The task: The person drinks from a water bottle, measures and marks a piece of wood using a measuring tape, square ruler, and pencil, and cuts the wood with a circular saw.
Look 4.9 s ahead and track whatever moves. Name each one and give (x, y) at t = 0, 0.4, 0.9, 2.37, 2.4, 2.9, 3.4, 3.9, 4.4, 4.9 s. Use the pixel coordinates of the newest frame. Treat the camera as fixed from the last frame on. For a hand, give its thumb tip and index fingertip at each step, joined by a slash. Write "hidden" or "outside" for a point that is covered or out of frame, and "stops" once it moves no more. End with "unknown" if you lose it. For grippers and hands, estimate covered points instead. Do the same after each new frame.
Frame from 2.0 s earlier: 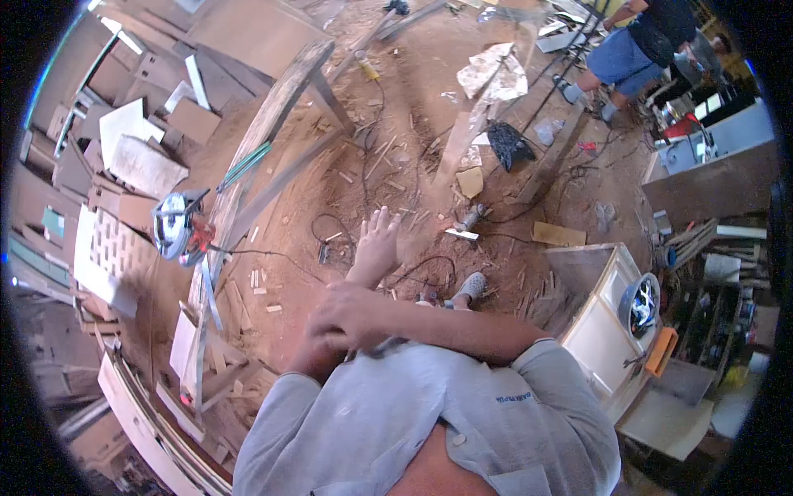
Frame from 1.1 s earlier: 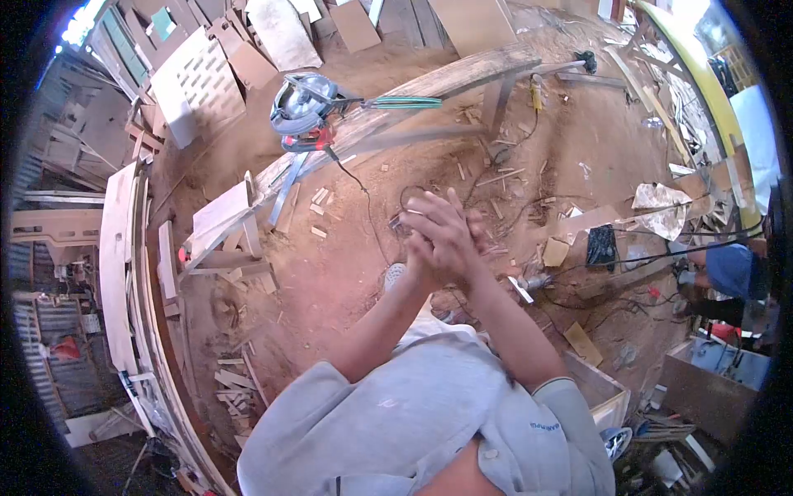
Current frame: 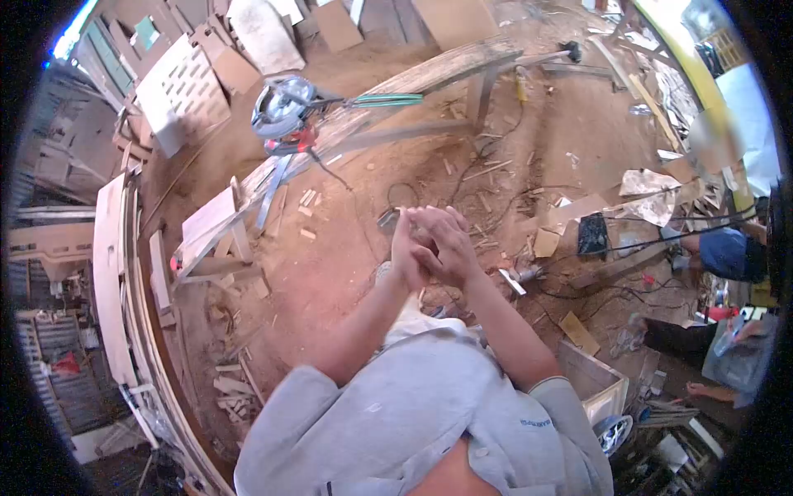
clear plastic water bottle: hidden (694, 379) (604, 436) (456, 241) (430, 230) (309, 166) (314, 106) (284, 134) (179, 205) (152, 205)
blue bottle cap: hidden (715, 367) (617, 446) (501, 235) (471, 216) (309, 138) (305, 74) (273, 103) (166, 190) (144, 190)
left hand: (411, 213)/(438, 216) (347, 248)/(348, 255) (377, 305)/(371, 306) (411, 275)/(431, 211) (406, 277)/(427, 207) (358, 213)/(349, 173) (353, 167)/(333, 140) (330, 184)/(310, 154) (232, 230)/(222, 204) (201, 225)/(193, 200)
right hand: (415, 245)/(419, 216) (634, 324)/(628, 328) (600, 401)/(594, 412) (420, 249)/(450, 236) (407, 247)/(436, 233) (368, 234)/(390, 197) (465, 271)/(472, 273) outside (318, 90)/(342, 75) (180, 176)/(197, 180)

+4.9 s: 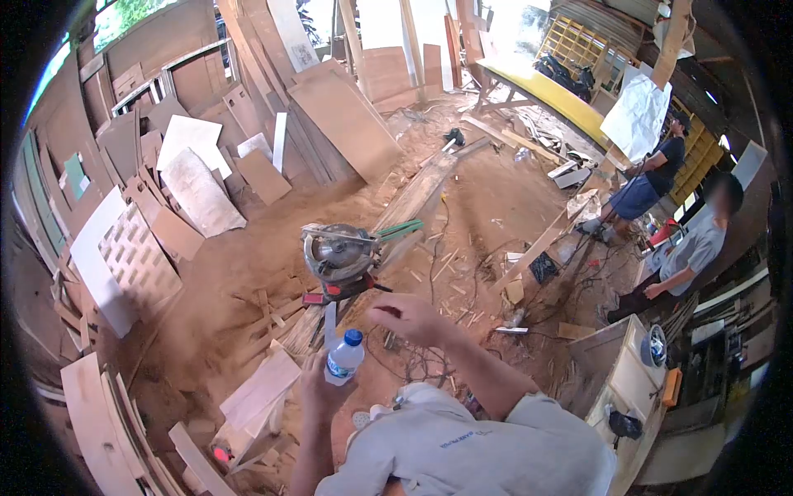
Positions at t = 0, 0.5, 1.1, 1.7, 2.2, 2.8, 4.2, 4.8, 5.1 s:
clear plastic water bottle: (344, 358) (362, 350) (397, 354) (377, 369) (304, 447) outside hidden hidden outside
blue bottle cap: (353, 336) hidden hidden hidden (247, 462) (142, 480) (231, 407) (223, 415) (215, 415)
left hand: (354, 375)/(333, 354) (369, 370)/(348, 342) (405, 384)/(401, 350) (400, 383)/(382, 343) (339, 481)/(319, 446) outside unknown
right hand: (373, 314)/(378, 316) (363, 314)/(383, 316) (393, 321)/(416, 310) (365, 339)/(394, 325) (252, 486)/(243, 452) (157, 495)/(123, 461) (227, 406)/(210, 405) (220, 413)/(208, 404) (206, 416)/(203, 404)

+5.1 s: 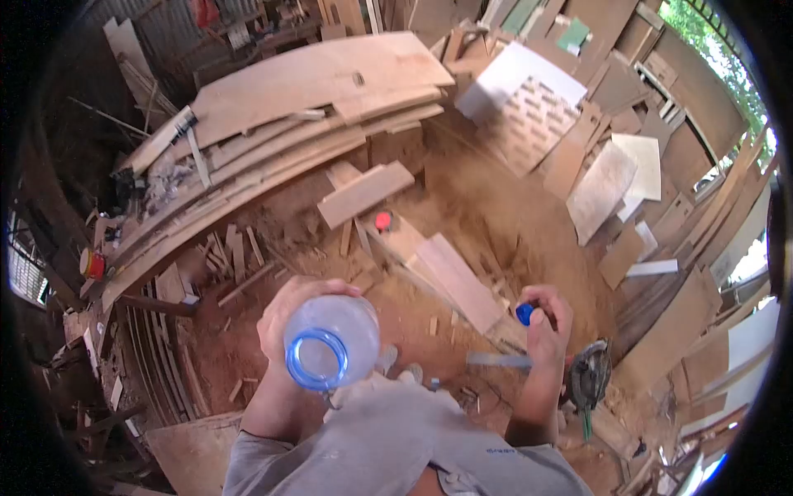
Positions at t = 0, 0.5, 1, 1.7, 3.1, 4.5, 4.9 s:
clear plastic water bottle: (331, 341) (345, 330) (388, 407) outside (465, 454) (458, 477) outside
blue bottle cap: (527, 312) (518, 300) (534, 315) (535, 328) (533, 329) (542, 328) (544, 337)
left hand: (365, 340)/(333, 282) (372, 329)/(344, 272) (405, 370)/(412, 323) outside (494, 404)/(573, 342) (483, 421)/(551, 401) unknown
right hand: (536, 311)/(529, 291) (527, 299)/(521, 278) (546, 319)/(539, 292) (546, 325)/(544, 307) (540, 328)/(537, 311) (551, 324)/(547, 311) (553, 334)/(548, 320)

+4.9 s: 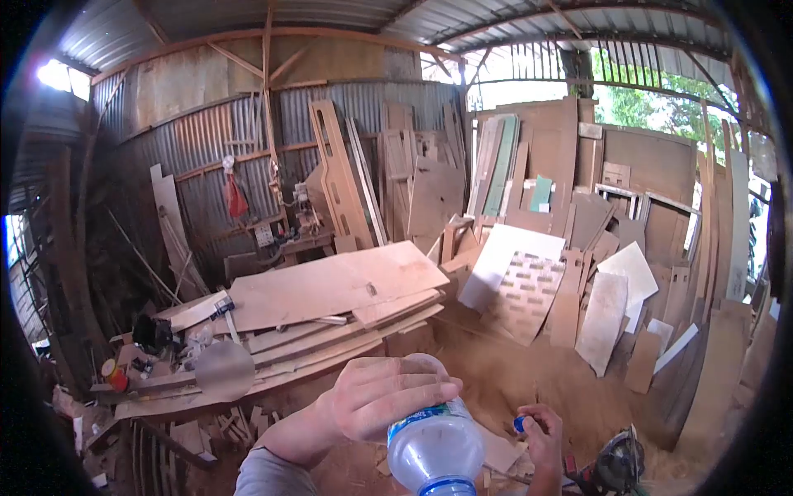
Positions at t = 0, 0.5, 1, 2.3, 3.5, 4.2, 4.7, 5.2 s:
clear plastic water bottle: (432, 434) (450, 459) (450, 445) (406, 412) (450, 447) (480, 428) (416, 379) (379, 407)
blue bottle cap: (520, 424) (524, 434) (522, 437) (501, 418) (510, 434) (507, 428) (505, 424) (493, 418)
left hand: (445, 417)/(456, 380) (465, 435)/(493, 394) (470, 415)/(494, 373) (419, 426)/(409, 383) (453, 423)/(476, 379) (489, 394)/(520, 347) (422, 374)/(417, 329) (396, 421)/(379, 386)
right hand: (525, 418)/(521, 413) (530, 430)/(526, 423) (530, 431)/(524, 425) (503, 412)/(503, 409) (513, 429)/(509, 423) (516, 427)/(513, 422) (508, 420)/(506, 416) (495, 412)/(495, 411)

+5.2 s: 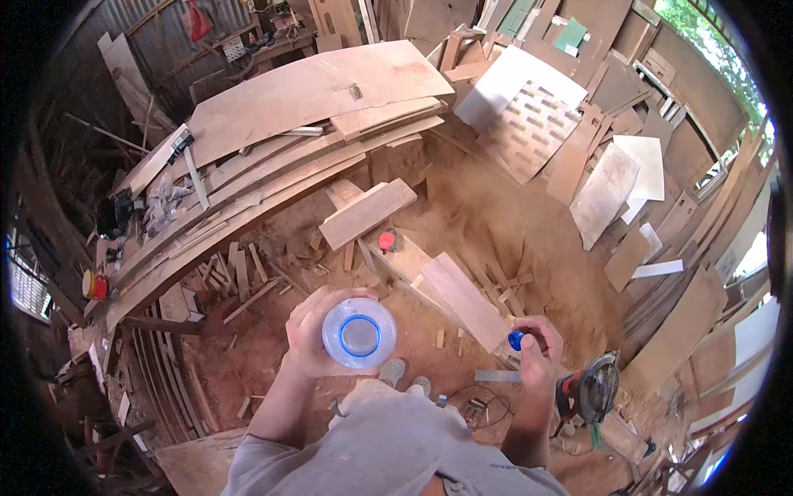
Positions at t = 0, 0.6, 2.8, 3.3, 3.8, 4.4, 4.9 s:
clear plastic water bottle: (359, 332) (355, 412) hidden (334, 351) (225, 310) (213, 245) (207, 189)
blue bottle cap: (517, 340) (525, 371) hidden (470, 350) (166, 267) (157, 187) (196, 162)
left hand: (385, 351)/(358, 295) (383, 388)/(352, 337) unknown
right hand: (525, 338)/(518, 324) (530, 350)/(523, 332) (559, 373)/(555, 362) (477, 344)/(478, 328) (222, 296)/(213, 278) (204, 225)/(208, 213) (169, 205)/(177, 193)

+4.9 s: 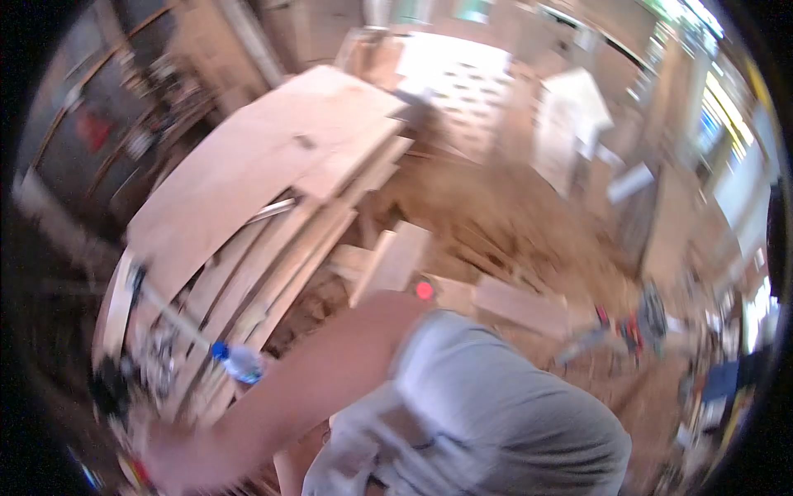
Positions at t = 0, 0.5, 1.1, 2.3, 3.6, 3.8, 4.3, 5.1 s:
clear plastic water bottle: (242, 363) (203, 335) (209, 335) (219, 338) stops
blue bottle cap: (219, 351) (187, 328) (193, 327) stops
short pale wooden board: (522, 306) (522, 306) (522, 306) (522, 306) (533, 308) (537, 306) (558, 292) (543, 290)
square ruler with red handle: (587, 340) (587, 340) (587, 340) (587, 340) (587, 340) (587, 340) (587, 340) (555, 314)
left hand: (264, 365)/(236, 357) (206, 339)/(191, 334) (222, 333)/(208, 328) (301, 364)/(270, 361) (521, 321)/(533, 289) (528, 322)/(531, 289) (561, 291)/(557, 305) (543, 285)/(541, 302)
right hand: (219, 420)/(215, 397) (174, 403)/(172, 387) (341, 327)/(349, 327) (503, 360)/(503, 358) (583, 323)/(582, 319) (583, 327)/(583, 321) (593, 330)/(603, 334) (567, 322)/(567, 324)

